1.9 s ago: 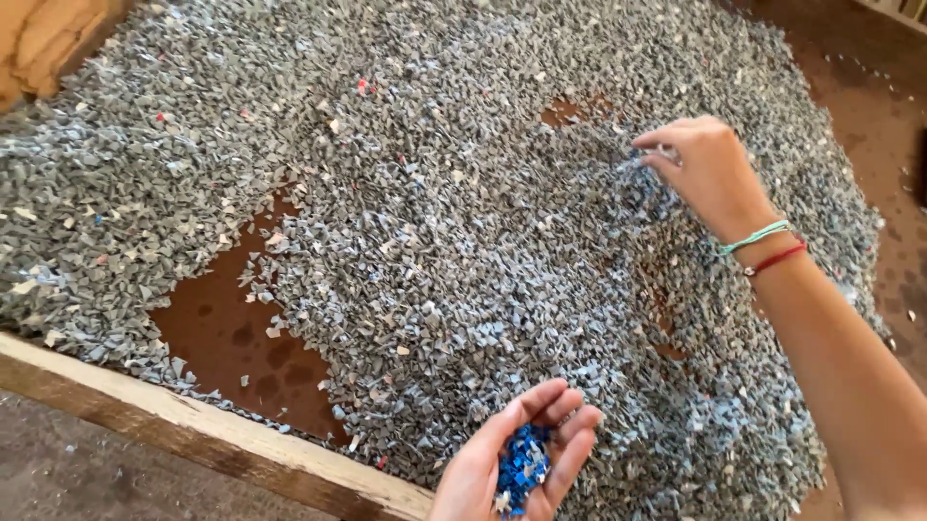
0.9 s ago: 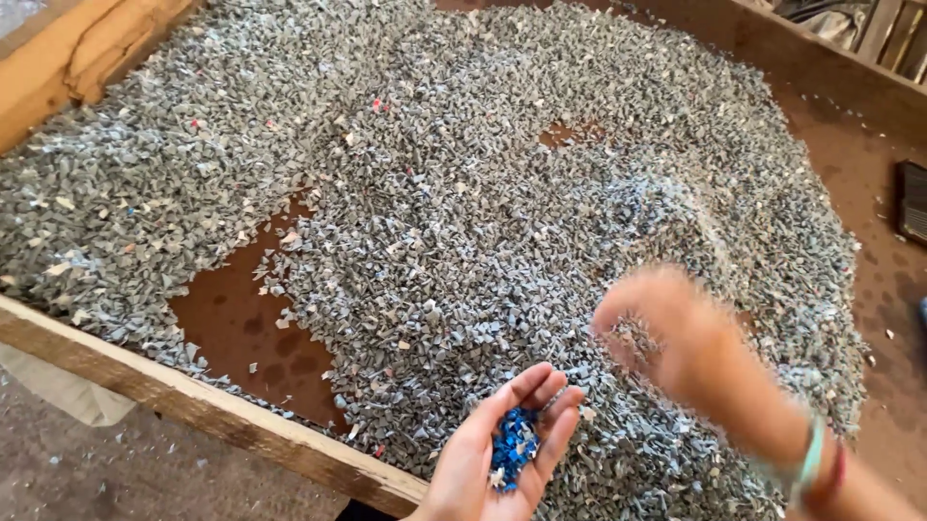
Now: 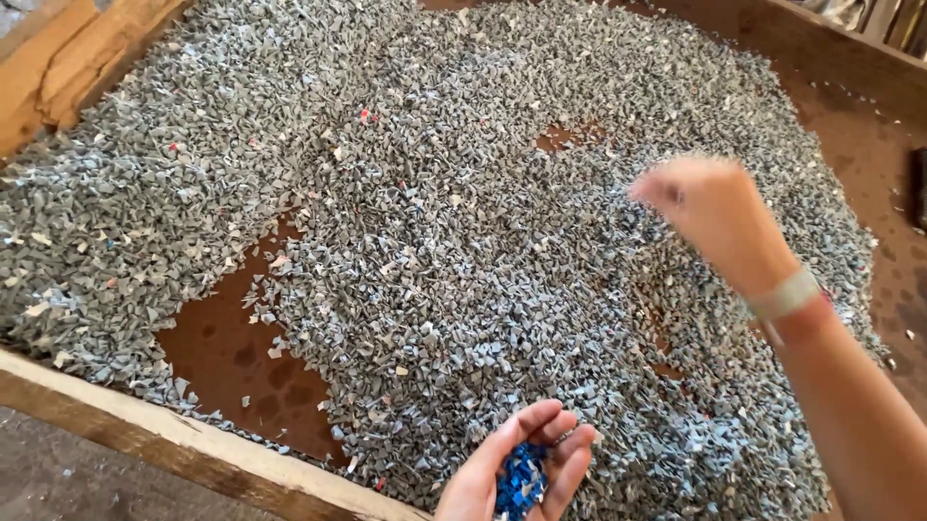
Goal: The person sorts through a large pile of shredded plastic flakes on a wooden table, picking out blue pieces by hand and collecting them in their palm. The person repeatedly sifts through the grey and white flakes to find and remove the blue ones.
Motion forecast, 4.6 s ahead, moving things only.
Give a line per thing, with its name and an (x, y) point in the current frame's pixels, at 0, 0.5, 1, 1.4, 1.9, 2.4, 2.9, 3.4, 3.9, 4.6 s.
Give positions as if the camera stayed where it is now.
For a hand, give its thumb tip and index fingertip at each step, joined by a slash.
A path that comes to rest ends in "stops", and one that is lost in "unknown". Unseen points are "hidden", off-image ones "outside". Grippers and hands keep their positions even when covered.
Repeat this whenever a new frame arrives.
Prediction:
handful of blue and white plastic flakes: (521, 480) (522, 476) (511, 469) outside (526, 501) (507, 500) (510, 488) (547, 495) outside (511, 493)
left hand: (513, 418)/(553, 408) (515, 427)/(550, 417) (502, 406)/(541, 390) (569, 459)/(600, 442) (532, 437)/(564, 426) (505, 437)/(537, 425) (505, 424)/(529, 408) (571, 432)/(587, 400) (609, 485)/(640, 478) (507, 437)/(539, 427)
right hand: (638, 206)/(630, 199) (602, 140)/(605, 137) (641, 124)/(640, 127) outside/(607, 502) (700, 341)/(699, 279) (790, 332)/(781, 313) (752, 360)/(745, 333) (748, 392)/(743, 381) outside (758, 231)/(781, 204)

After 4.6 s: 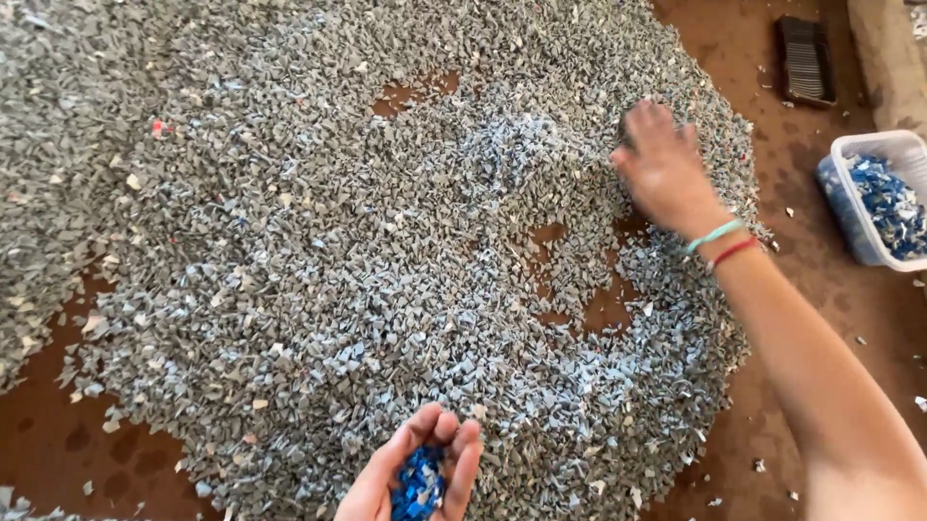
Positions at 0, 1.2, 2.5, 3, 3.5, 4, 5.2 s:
handful of blue and white plastic flakes: (419, 483) (410, 490) (468, 513) (409, 495) (424, 497) (420, 497) (411, 487)
left hand: (407, 428)/(440, 407) (397, 421)/(424, 402) (470, 444)/(506, 420) (402, 429)/(434, 411) (415, 438)/(449, 430) (411, 434)/(447, 428) (401, 422)/(435, 403)
right hand: (612, 149)/(637, 111) (653, 271)/(662, 222) outside/(478, 515) (462, 180)/(486, 120) (416, 304)/(419, 216) (505, 227)/(494, 207) (479, 313)/(498, 345)

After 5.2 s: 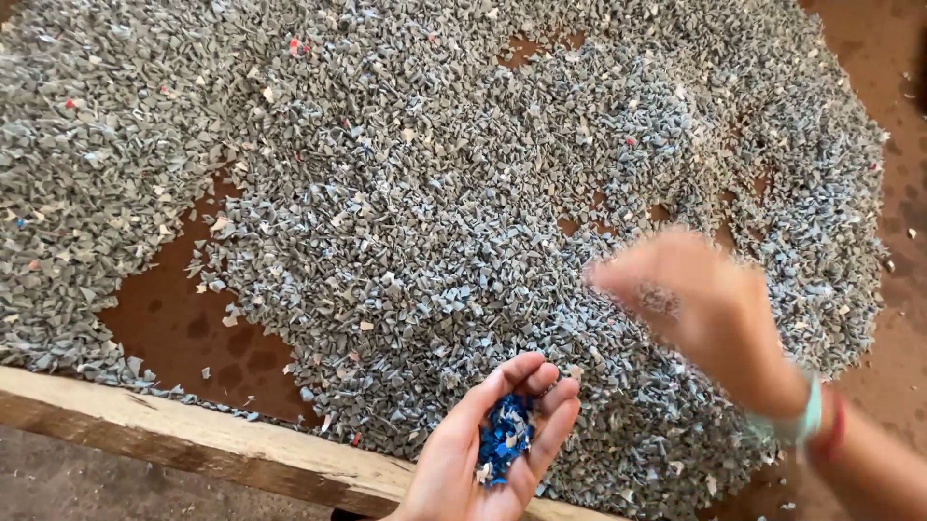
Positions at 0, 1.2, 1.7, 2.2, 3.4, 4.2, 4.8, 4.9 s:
left hand: (500, 373)/(534, 362) (498, 366)/(532, 355) (507, 380)/(546, 371) (512, 385)/(551, 384) (503, 373)/(541, 366) (499, 365)/(539, 359) (495, 366)/(528, 354) (496, 366)/(527, 351)
right hand: (628, 276)/(636, 312) (640, 251)/(628, 239) (657, 197)/(608, 193) (623, 119)/(621, 103) (626, 115)/(625, 104) (647, 108)/(649, 98) (617, 274)/(616, 273) (600, 351)/(589, 355)

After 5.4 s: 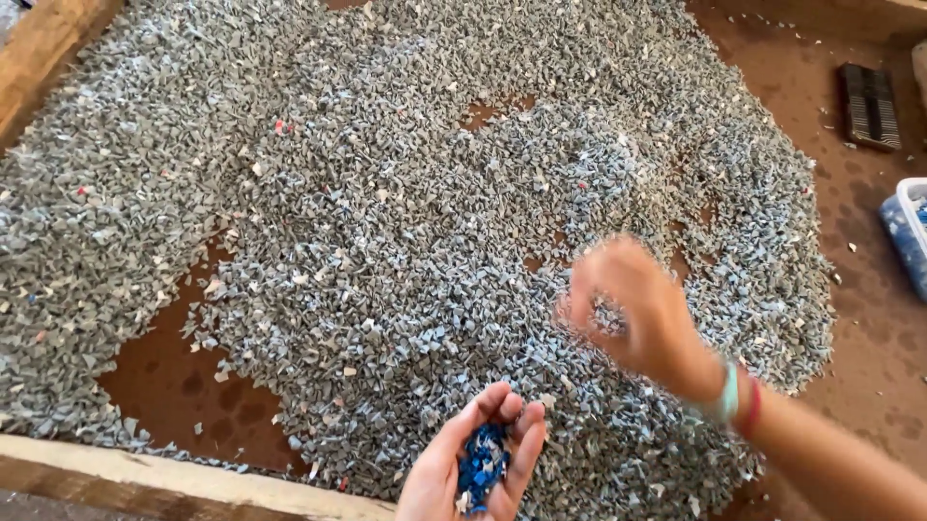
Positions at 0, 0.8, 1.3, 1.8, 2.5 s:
left hand: (474, 404)/(503, 389) (459, 419)/(493, 416) (461, 411)/(491, 405) stops
right hand: (550, 314)/(556, 308) (525, 168)/(547, 112) (672, 117)/(684, 94) (535, 174)/(542, 119) (616, 112)/(634, 81)

